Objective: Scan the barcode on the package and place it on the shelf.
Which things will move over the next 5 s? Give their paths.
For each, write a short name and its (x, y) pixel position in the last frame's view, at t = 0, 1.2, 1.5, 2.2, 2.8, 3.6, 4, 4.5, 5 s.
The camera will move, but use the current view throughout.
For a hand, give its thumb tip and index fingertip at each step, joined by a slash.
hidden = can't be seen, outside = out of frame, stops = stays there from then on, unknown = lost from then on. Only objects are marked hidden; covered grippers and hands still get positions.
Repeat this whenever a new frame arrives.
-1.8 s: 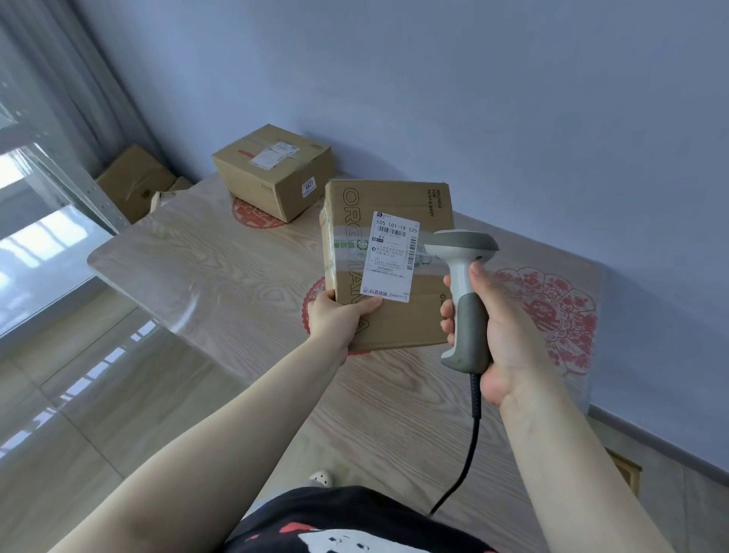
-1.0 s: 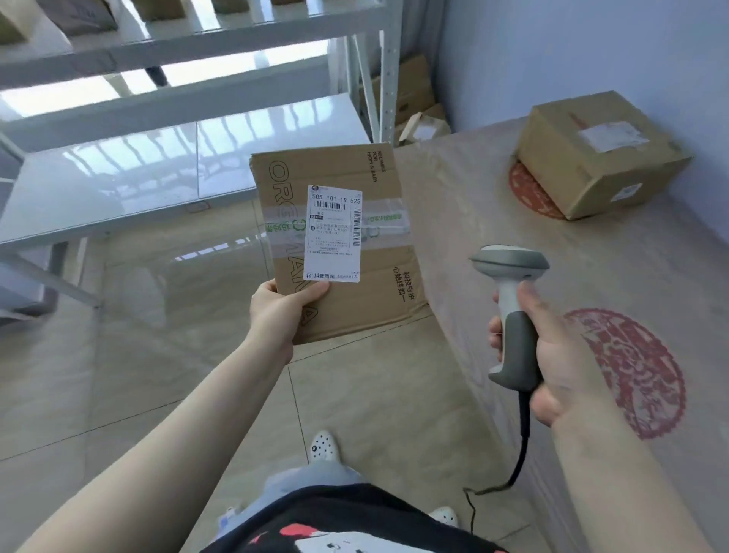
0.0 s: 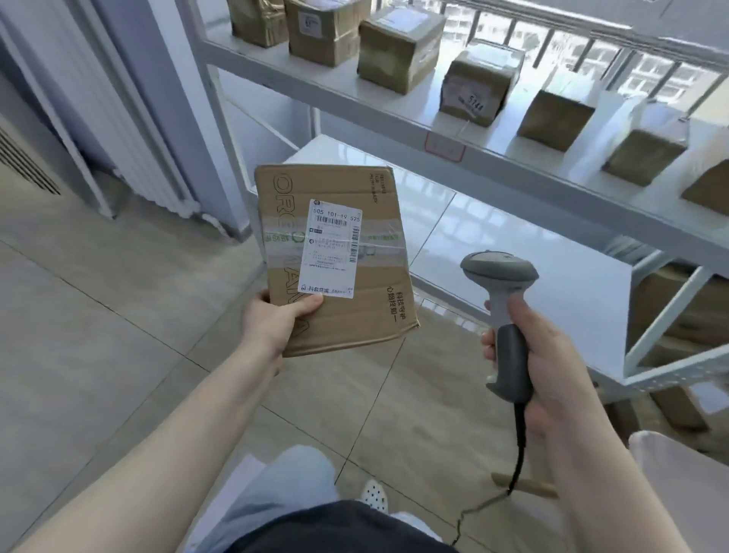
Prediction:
cardboard box with green-printed white tape: (335, 258) outside outside outside outside outside outside outside outside
gray corded barcode scanner: (505, 322) outside outside outside outside outside outside outside outside
left hand: (323, 297)/(303, 288) outside outside outside outside outside outside outside outside
right hand: (514, 294)/(488, 308) outside outside outside outside outside outside outside outside

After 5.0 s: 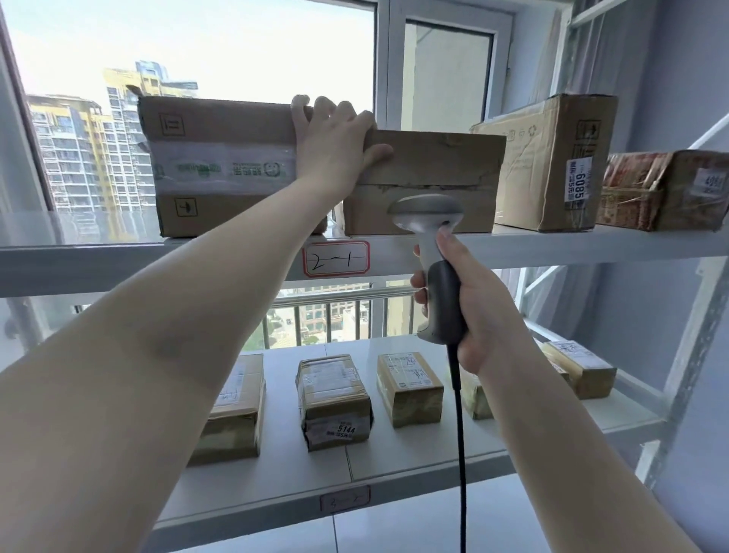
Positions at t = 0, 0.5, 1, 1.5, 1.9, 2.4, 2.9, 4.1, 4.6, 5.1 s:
cardboard box with green-printed white tape: (237, 168) (235, 168) (236, 169) (253, 205) hidden hidden hidden hidden hidden hidden
gray corded barcode scanner: (436, 266) (432, 265) (427, 270) (501, 423) outside hidden hidden hidden hidden hidden
left hand: (389, 142)/(360, 138) (335, 111)/(298, 100) (317, 144)/(297, 92) (386, 367)/(399, 365) outside outside unknown
right hand: (439, 226)/(414, 257) (436, 226)/(411, 255) (432, 231)/(408, 258) (499, 386)/(471, 410) outside unknown

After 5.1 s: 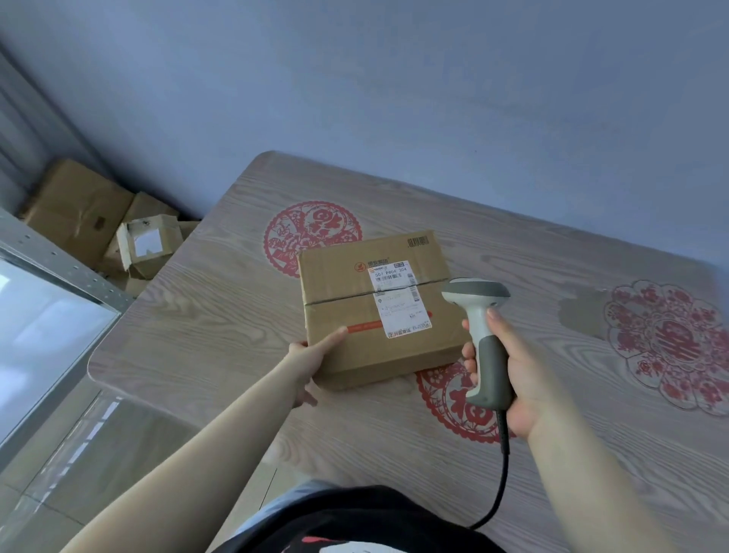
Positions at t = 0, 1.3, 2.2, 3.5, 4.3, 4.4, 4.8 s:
cardboard box with red stripe: (379, 308) (395, 277) (383, 276) (158, 422) hidden hidden hidden
gray corded barcode scanner: (484, 341) (549, 340) (491, 337) (269, 452) hidden hidden hidden
left hand: (348, 325)/(313, 345) (361, 310)/(340, 303) (349, 306)/(310, 288) (103, 507)/(83, 484) unknown
right hand: (487, 309)/(458, 323) (563, 306)/(515, 318) (493, 304)/(455, 319) (239, 433)/(239, 443) unknown

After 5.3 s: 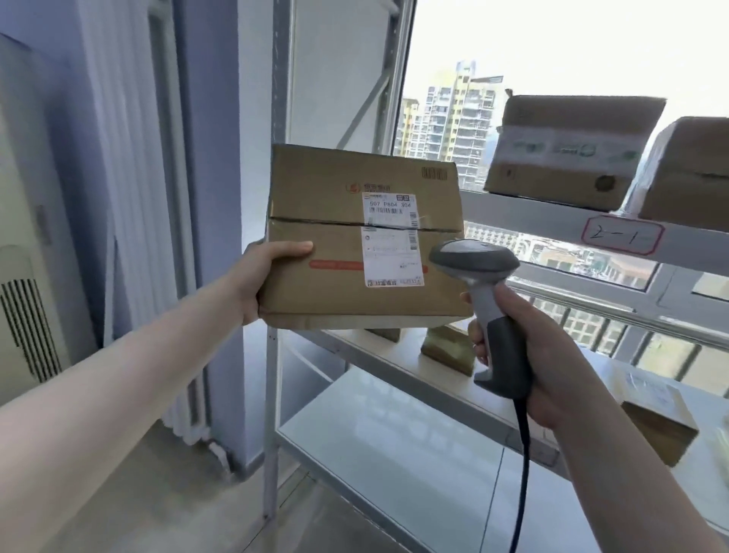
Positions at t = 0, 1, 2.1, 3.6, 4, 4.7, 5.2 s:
cardboard box with green-printed white tape: (573, 153) (573, 153) (573, 153) (573, 153) (561, 151) (552, 147) (552, 145)
cardboard box with red stripe: (364, 237) (415, 144) (439, 153) (432, 148) (411, 146) stops
gray corded barcode scanner: (492, 316) (431, 196) (433, 185) (455, 208) (573, 229) (679, 246) outside
left hand: (313, 249)/(315, 250) (334, 107)/(330, 133) (400, 142)/(394, 105) (452, 131)/(451, 81) (613, 130)/(626, 68) (620, 138)/(620, 85) outside
right hand: (495, 287)/(461, 299) (433, 169)/(417, 188) (430, 155)/(427, 175) (460, 179)/(447, 198) (583, 196)/(560, 218) (693, 208)/(655, 231) outside

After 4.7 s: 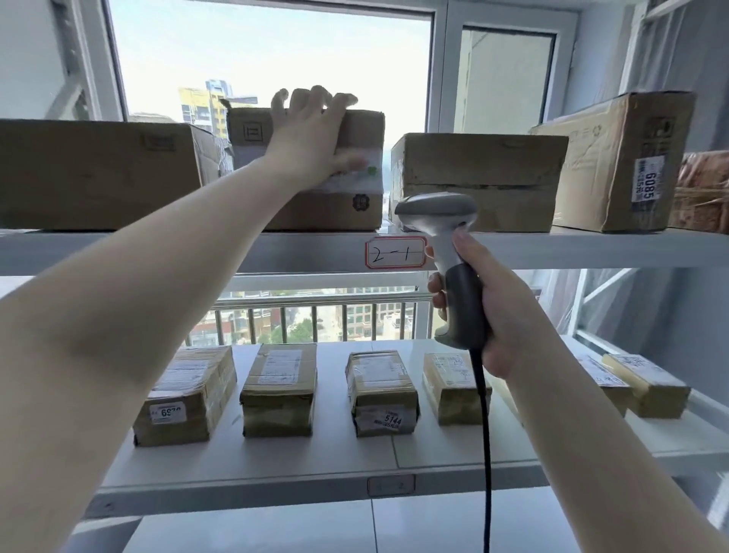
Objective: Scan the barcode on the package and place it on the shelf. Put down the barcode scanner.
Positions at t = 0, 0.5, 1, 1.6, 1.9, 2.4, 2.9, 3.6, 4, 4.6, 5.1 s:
gray corded barcode scanner: (453, 268) (536, 280) (562, 274) (606, 278) (603, 290) (573, 342) outside outside hidden hidden hidden
left hand: (366, 156)/(348, 101) (479, 173)/(472, 122) (481, 172)/(466, 132) (546, 166)/(538, 117) (548, 185)/(545, 138) (491, 274)/(482, 269) (658, 522)/(660, 535) outside unknown
right hand: (453, 229)/(429, 256) (541, 239)/(503, 261) (569, 238)/(532, 258) (617, 240)/(572, 258) (612, 252)/(572, 275) (578, 308)/(542, 328) (679, 528)/(625, 548) outside unknown

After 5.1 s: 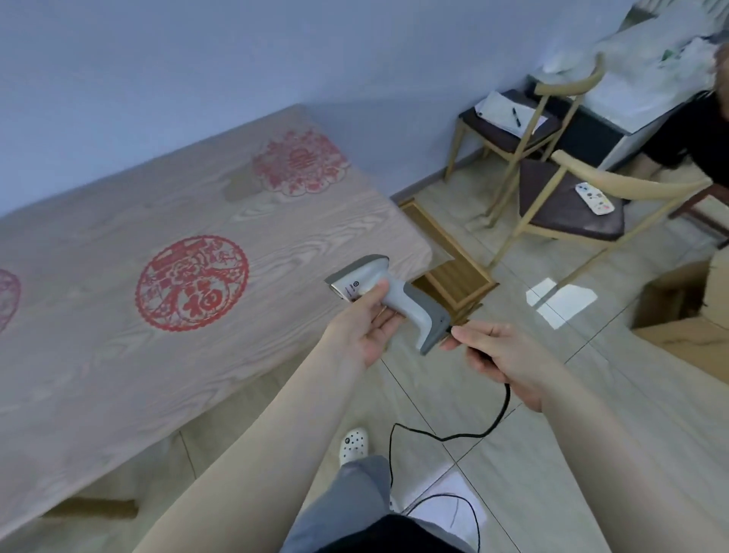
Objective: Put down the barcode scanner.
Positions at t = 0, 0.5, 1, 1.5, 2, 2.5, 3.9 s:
gray corded barcode scanner: (394, 296) (474, 233) (544, 199) (512, 184) (469, 191) (439, 231) (431, 244)
left hand: (393, 284)/(396, 288) (476, 223)/(473, 227) (548, 194)/(543, 199) (516, 181)/(514, 181) (470, 187)/(463, 193) (440, 230)/(434, 233) (436, 250)/(409, 266)
right hand: (454, 324)/(443, 346) (508, 245)/(496, 261) (578, 200)/(571, 216) (542, 187)/(534, 199) (489, 192)/(485, 202) (451, 239)/(454, 237) (440, 250)/(452, 237)

